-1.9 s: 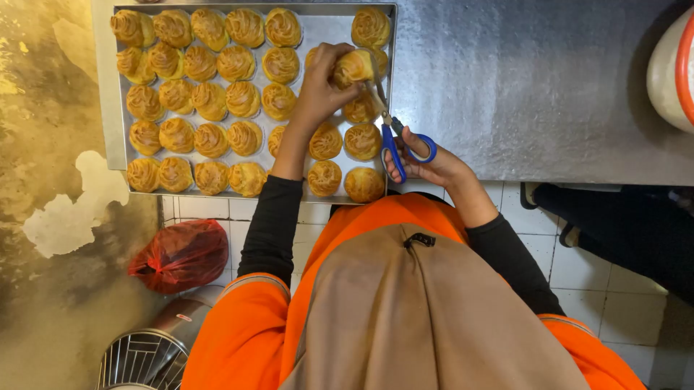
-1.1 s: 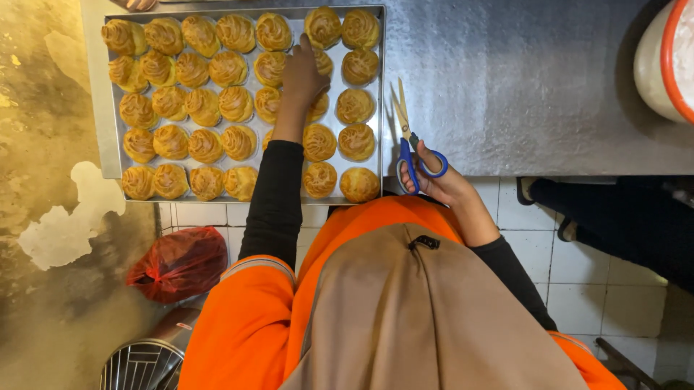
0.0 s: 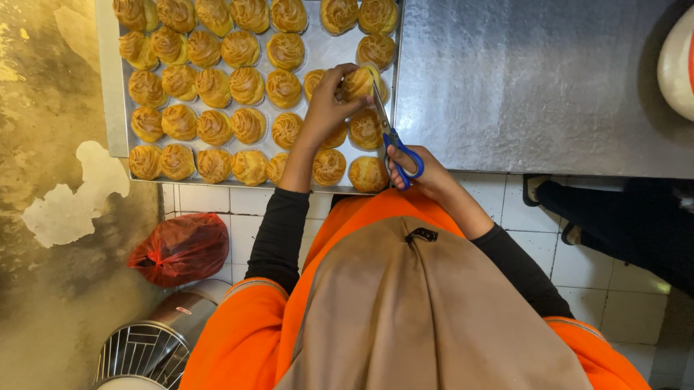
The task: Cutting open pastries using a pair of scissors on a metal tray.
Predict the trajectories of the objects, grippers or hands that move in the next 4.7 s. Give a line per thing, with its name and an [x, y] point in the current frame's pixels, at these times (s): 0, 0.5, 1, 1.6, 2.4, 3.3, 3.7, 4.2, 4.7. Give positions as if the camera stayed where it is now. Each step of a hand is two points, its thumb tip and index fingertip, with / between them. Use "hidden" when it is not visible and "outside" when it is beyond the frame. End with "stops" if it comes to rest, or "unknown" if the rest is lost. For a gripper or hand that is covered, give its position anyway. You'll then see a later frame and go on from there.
blue-handled scissors: [389, 135] [398, 135] [379, 145] [382, 138] [385, 168] [399, 179] [415, 178] [397, 194] [392, 196]
golden choux pastry: [361, 83] [334, 49] stops
golden choux pastry: [316, 85] [330, 84] [341, 80] [347, 93] [299, 89] stops
golden choux pastry: [335, 133] [335, 133] [335, 133] [335, 133] [337, 122] [354, 126] [342, 120] stops
golden choux pastry: [327, 167] [327, 167] [327, 167] [327, 167] [327, 167] [327, 167] [337, 159] [319, 150] [321, 148]
left hand: [371, 102]/[356, 68] [333, 96]/[321, 63] [352, 91]/[340, 64] [359, 101]/[345, 74] [349, 137]/[334, 106] [357, 141]/[354, 111] [356, 175]/[358, 146] [354, 160]/[329, 132] [353, 152]/[331, 133]
right hand: [390, 146]/[393, 168] [403, 144]/[400, 168] [394, 144]/[385, 179] [389, 142]/[388, 169] [405, 160]/[387, 200] [403, 181]/[406, 206] [439, 171]/[419, 206] [410, 195]/[412, 223] [398, 201]/[405, 217]

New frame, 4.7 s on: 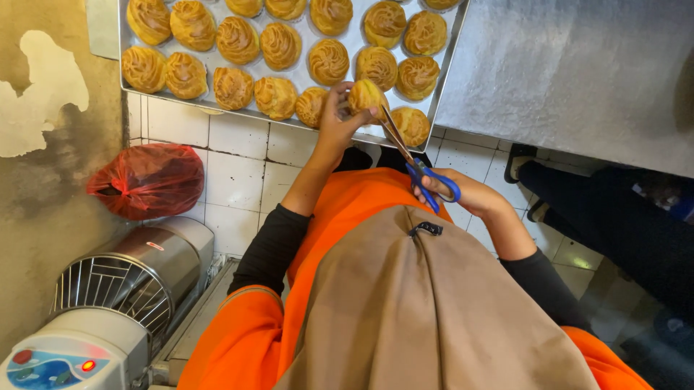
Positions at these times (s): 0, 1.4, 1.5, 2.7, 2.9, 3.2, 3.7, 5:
blue-handled scissors: [414, 166] [391, 150] [386, 150] [380, 129] [375, 125] [376, 119] [397, 116] [402, 119]
golden choux pastry: [367, 99] [370, 123] stops
golden choux pastry: [312, 106] [315, 93] [319, 97] [338, 123] stops
golden choux pastry: [329, 62] [329, 62] [329, 62] [336, 61] [338, 71] [335, 68] [342, 75] [342, 75]
golden choux pastry: [331, 13] [331, 13] [331, 13] [331, 13] [331, 13] [331, 13] [344, 19] [341, 31]
left hand: [380, 110]/[356, 84] [337, 112]/[313, 78] [340, 116]/[319, 80] [346, 82]/[331, 36] [352, 89]/[334, 44] [352, 87]/[330, 45] [346, 37]/outside [346, 6]/outside
right hand: [422, 173]/[421, 190] [416, 148]/[406, 183] [406, 151]/[400, 184] [402, 126]/[387, 165] [393, 126]/[379, 163] [379, 125]/[383, 152] [412, 119]/[393, 147] [410, 127]/[398, 156]

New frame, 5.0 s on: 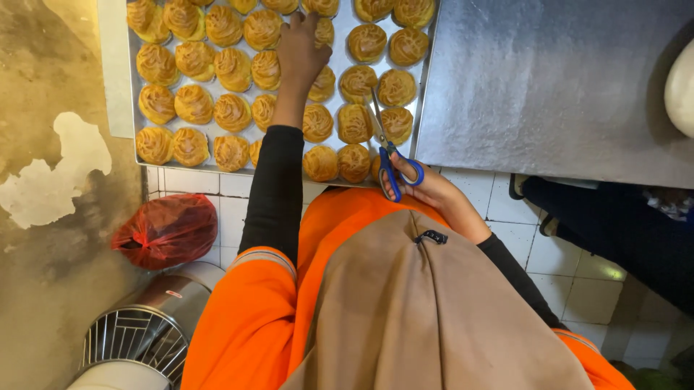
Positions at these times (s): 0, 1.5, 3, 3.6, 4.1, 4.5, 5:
blue-handled scissors: [385, 145] [380, 132] [390, 147] [390, 139] [409, 150] [409, 147] [398, 143]
golden choux pastry: [320, 32] [359, 74] [337, 39] stops
golden choux pastry: [321, 5] [321, 5] [347, 51] [365, 68] outside stops
golden choux pastry: [280, 3] [280, 3] [280, 3] [280, 3] [280, 3] outside [319, 10]
left hand: [323, 48]/[317, 14] [356, 76]/[348, 58] [358, 81]/[341, 39] [371, 94]/[363, 55] outside [286, 6]/outside [302, 13]/outside
right hand: [393, 152]/[386, 180] [371, 150]/[375, 163] [395, 172]/[391, 178] [383, 162]/[388, 173] [404, 166]/[402, 179] [400, 174]/[400, 172] [392, 178]/[401, 167]

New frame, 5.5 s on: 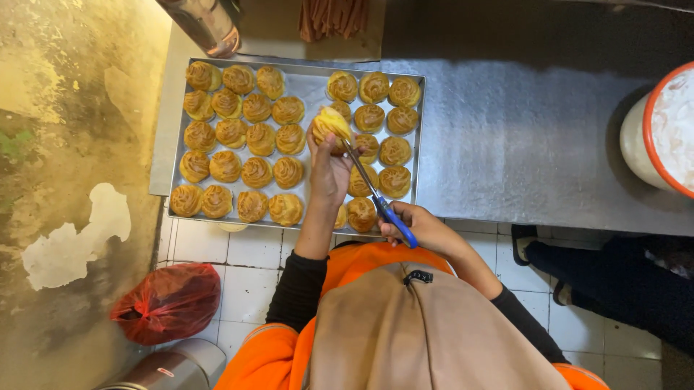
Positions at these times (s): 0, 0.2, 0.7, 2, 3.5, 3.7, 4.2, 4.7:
blue-handled scissors: [377, 198] [382, 202] [387, 198] [390, 190] [379, 193] [396, 189] [356, 187] [349, 187]
golden choux pastry: [331, 128] [325, 131] [333, 148] [268, 78] stops
golden choux pastry: [287, 110] [287, 110] [287, 110] [284, 98] [289, 125] [277, 112] [345, 105] [345, 105]
golden choux pastry: [290, 139] [290, 139] [290, 139] [290, 139] [290, 139] [290, 135] [291, 129] [320, 137]
left hand: [328, 132]/[316, 118] [316, 128]/[313, 117] [355, 152]/[349, 127] [294, 114]/[272, 86] [306, 126]/[279, 112] [288, 121]/[268, 97] [315, 144]/[296, 124] [341, 158]/[329, 131]
right hand: [379, 227]/[386, 224] [387, 230]/[389, 228] [395, 227]/[390, 225] [387, 207]/[386, 218] [382, 212]/[384, 223] [398, 205]/[398, 219] [376, 190]/[360, 216] [350, 195]/[352, 213]

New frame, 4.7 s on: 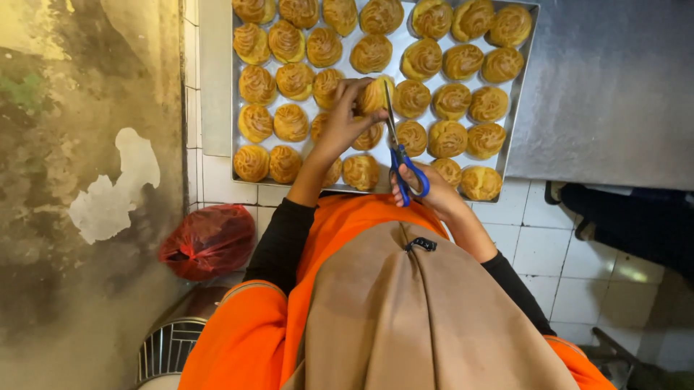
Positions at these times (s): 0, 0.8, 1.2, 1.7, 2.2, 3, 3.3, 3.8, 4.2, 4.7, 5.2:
blue-handled scissors: [397, 149] [429, 175] [422, 168] [443, 187] [437, 206] [437, 209] [447, 196] [417, 199] [413, 190] [418, 182] [397, 162]
golden choux pastry: [376, 96] [406, 76] stops
golden choux pastry: [368, 133] [395, 112] [409, 118] [403, 112] stops
golden choux pastry: [361, 172] [361, 172] [361, 172] [392, 162] [407, 142] [409, 153] [398, 153] stops
golden choux pastry: [331, 171] [331, 171] [331, 171] [331, 171] [331, 171] [331, 171] [357, 156] [368, 142] [382, 150] [361, 149] [361, 149]
golden choux pastry: [322, 128] [322, 128] [322, 128] [322, 128] [322, 128] [322, 128] [322, 128] [322, 128] [322, 128] [355, 117] [359, 119]
left hand: [388, 114]/[373, 79] [401, 138]/[397, 98] [408, 149]/[404, 92] [388, 186]/[393, 150] [399, 169]/[394, 133] [388, 185]/[393, 153] [351, 181]/[346, 145] [370, 172]/[357, 131] [386, 177]/[372, 139] [367, 144]/[352, 113] [358, 140]/[356, 103]
right hand: [399, 161]/[397, 178] [456, 179]/[427, 208] [430, 175]/[421, 197] [469, 187]/[441, 217] [464, 206]/[442, 234] [440, 213]/[448, 234] [467, 200]/[451, 227] [444, 191]/[429, 225] [434, 192]/[423, 218] [437, 177]/[426, 212] [419, 156]/[400, 183]

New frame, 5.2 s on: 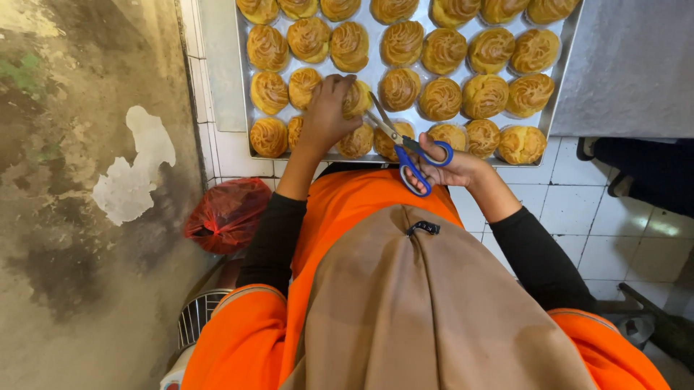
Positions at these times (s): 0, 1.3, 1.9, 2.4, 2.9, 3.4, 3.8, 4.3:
blue-handled scissors: [399, 141] [376, 94] [397, 109] [384, 79] [386, 68] [403, 76] [390, 77] [394, 70]
golden choux pastry: [339, 7] [339, 7] [342, 8] [342, 12] [347, 18] [350, 27] hidden hidden
left hand: [357, 118]/[354, 77] [350, 65]/[347, 32] [345, 19]/outside [348, 36]/outside [349, 42]/outside outside [356, 21]/outside [368, 14]/outside
right hand: [423, 135]/[404, 164] [391, 81]/[380, 122] [411, 105]/[402, 141] [398, 72]/[389, 111] [390, 70]/[398, 104] [399, 99]/[397, 111] [404, 86]/[390, 113] [392, 80]/[390, 108]

